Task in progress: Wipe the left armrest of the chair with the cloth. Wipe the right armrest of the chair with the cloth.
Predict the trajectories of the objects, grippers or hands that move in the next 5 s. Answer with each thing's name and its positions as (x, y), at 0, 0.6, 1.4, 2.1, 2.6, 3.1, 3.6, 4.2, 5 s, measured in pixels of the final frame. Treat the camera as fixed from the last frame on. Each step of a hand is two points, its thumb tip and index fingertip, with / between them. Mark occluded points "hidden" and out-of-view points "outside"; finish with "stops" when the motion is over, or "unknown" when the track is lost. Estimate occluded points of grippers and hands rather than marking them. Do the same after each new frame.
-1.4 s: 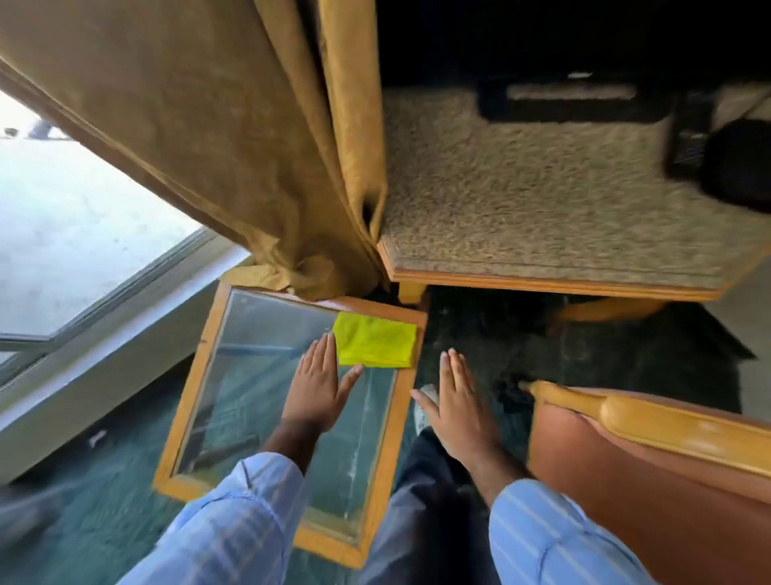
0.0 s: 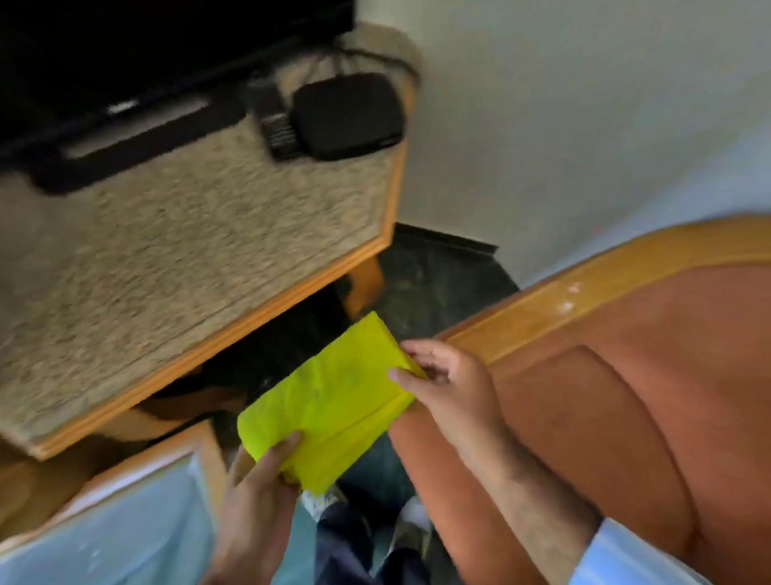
yellow cloth: (331, 402) (560, 303) (573, 315) (408, 384) (561, 307) (565, 312) (604, 330) outside outside
left hand: (298, 437)/(297, 405) (519, 320)/(504, 320) (585, 321)/(597, 278) (450, 399)/(452, 347) (626, 310)/(628, 261) (528, 311)/(508, 301) (575, 332)/(583, 328) outside outside
right hand: (391, 379)/(392, 358) (616, 276)/(619, 259) (687, 197)/(689, 200) (685, 197)/(693, 199) (682, 197)/(685, 203) (635, 296)/(629, 313) (635, 323)/(641, 321) outside outside

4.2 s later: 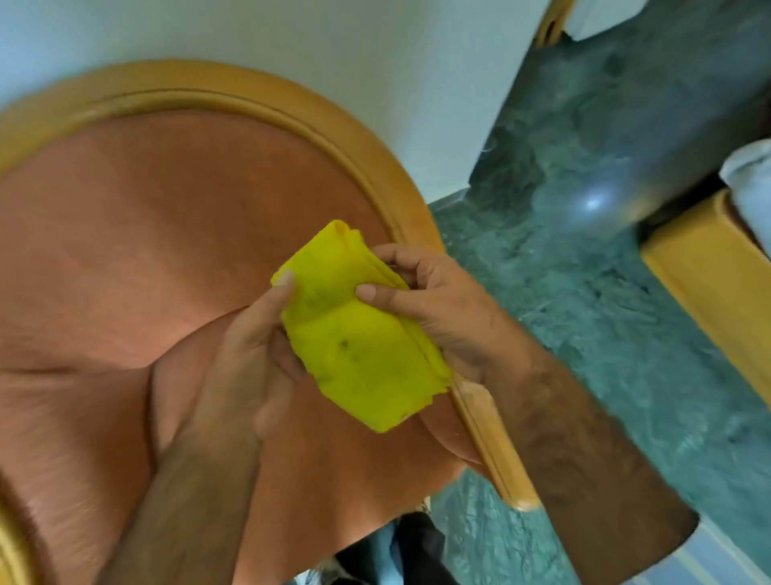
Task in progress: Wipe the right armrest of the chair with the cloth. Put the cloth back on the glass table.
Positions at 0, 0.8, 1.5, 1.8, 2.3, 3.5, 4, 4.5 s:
yellow cloth: (359, 326) (464, 341) (454, 314) (525, 466) (492, 403) (462, 343) (83, 453) outside
left hand: (293, 282)/(332, 272) (444, 291)/(423, 263) (439, 226)/(429, 188) (442, 229)/(430, 187) (443, 232)/(429, 188) (424, 292)/(411, 294) outside outside
right hand: (365, 296)/(356, 269) (483, 357)/(509, 326) (427, 332)/(447, 286) (499, 497)/(503, 431) (447, 387)/(459, 340) (473, 351)/(487, 346) (182, 437)/(163, 414) outside

